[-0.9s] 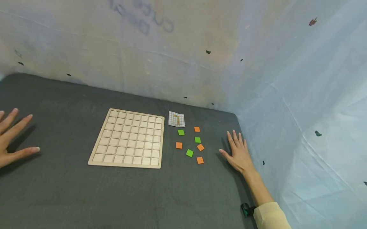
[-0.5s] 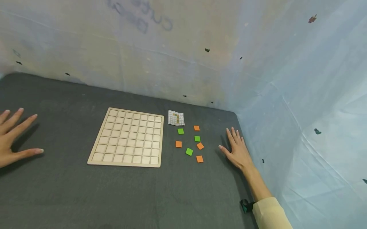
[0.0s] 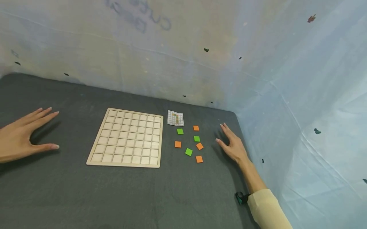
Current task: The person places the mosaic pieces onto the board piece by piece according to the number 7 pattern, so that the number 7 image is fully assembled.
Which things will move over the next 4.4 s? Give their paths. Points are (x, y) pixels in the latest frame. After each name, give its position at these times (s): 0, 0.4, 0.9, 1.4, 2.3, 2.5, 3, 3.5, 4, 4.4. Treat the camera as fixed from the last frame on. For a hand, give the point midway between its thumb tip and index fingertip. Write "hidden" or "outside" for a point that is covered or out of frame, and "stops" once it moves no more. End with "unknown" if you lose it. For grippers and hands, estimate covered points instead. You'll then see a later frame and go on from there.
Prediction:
orange square tile: (196, 128) (196, 128) (196, 128) (196, 128) (196, 128) (196, 128) (196, 128) (194, 124) (185, 120) (174, 117)
left hand: (54, 130) (65, 126) (79, 124) (90, 126) (97, 127) stops
right hand: (217, 133) (214, 129) (207, 127) (199, 127) (193, 129) (193, 129) (193, 128) (191, 126) (182, 121) (171, 118)

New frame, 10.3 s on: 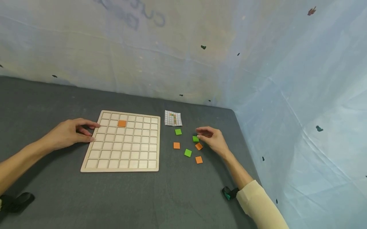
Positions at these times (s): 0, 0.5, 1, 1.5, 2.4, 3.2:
green square tile: (196, 139) (196, 139) (196, 139) (196, 138) (196, 134) (179, 122)
right hand: (195, 134) (197, 138) (197, 139) (193, 139) (194, 135) (176, 123)

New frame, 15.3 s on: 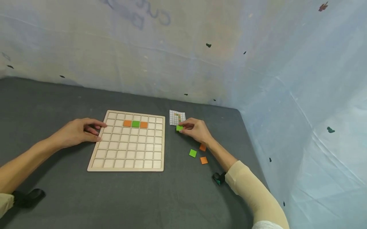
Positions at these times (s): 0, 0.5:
green square tile: (179, 128) (170, 126)
right hand: (177, 128) (167, 126)

